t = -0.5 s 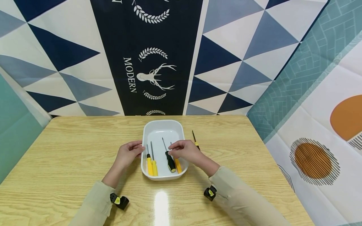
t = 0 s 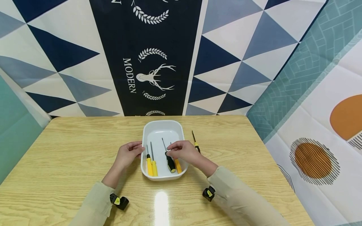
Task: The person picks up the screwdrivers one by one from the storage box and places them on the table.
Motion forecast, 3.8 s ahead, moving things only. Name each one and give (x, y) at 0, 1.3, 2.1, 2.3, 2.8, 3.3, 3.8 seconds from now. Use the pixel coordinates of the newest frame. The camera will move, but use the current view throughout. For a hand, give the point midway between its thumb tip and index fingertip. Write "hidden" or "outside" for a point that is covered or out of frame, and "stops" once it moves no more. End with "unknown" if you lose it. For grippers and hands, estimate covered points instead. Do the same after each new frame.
right hand: (173, 152) (167, 154) (166, 157) (165, 158) (163, 160) (162, 161) (161, 163)

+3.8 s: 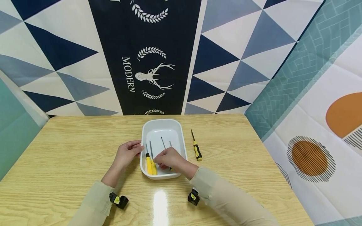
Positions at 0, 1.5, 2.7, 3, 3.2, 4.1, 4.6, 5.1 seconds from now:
long screwdriver with all-yellow handle: (153, 159) (152, 159) (153, 159) (153, 159) (153, 159) (155, 155) (156, 152) (157, 151)

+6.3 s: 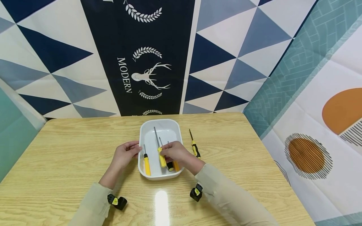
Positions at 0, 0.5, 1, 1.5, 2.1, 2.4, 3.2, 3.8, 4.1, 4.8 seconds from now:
long screwdriver with all-yellow handle: (159, 148) (162, 146) (163, 145) (165, 144) (168, 143) (169, 143) (170, 142) (173, 141) (176, 140) (181, 139)
right hand: (166, 152) (168, 151) (170, 149) (171, 149) (174, 148) (175, 147) (176, 146) (179, 145) (181, 144) (187, 143)

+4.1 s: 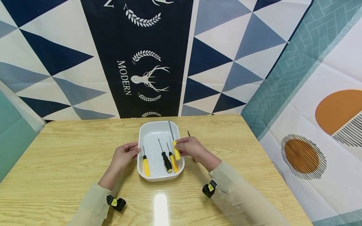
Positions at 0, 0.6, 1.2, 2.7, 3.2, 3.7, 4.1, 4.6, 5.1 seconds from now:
long screwdriver with all-yellow handle: (174, 141) (179, 140) (185, 140) (198, 141) (199, 142) (199, 143) stops
right hand: (180, 145) (185, 144) (191, 143) (205, 143) (205, 145) stops

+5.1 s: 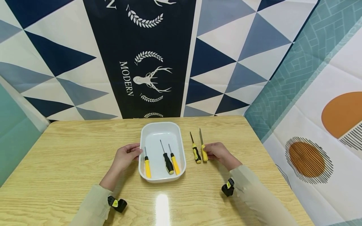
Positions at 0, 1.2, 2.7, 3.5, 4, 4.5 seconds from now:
right hand: (209, 148) (209, 148) (212, 152) (212, 147) (211, 142) (208, 140)

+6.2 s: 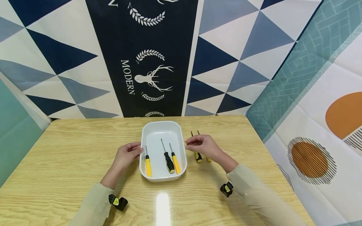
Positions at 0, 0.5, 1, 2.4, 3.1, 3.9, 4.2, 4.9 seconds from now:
right hand: (192, 145) (186, 147) (182, 149) (173, 152) (169, 153) (163, 155) (162, 156) (160, 156)

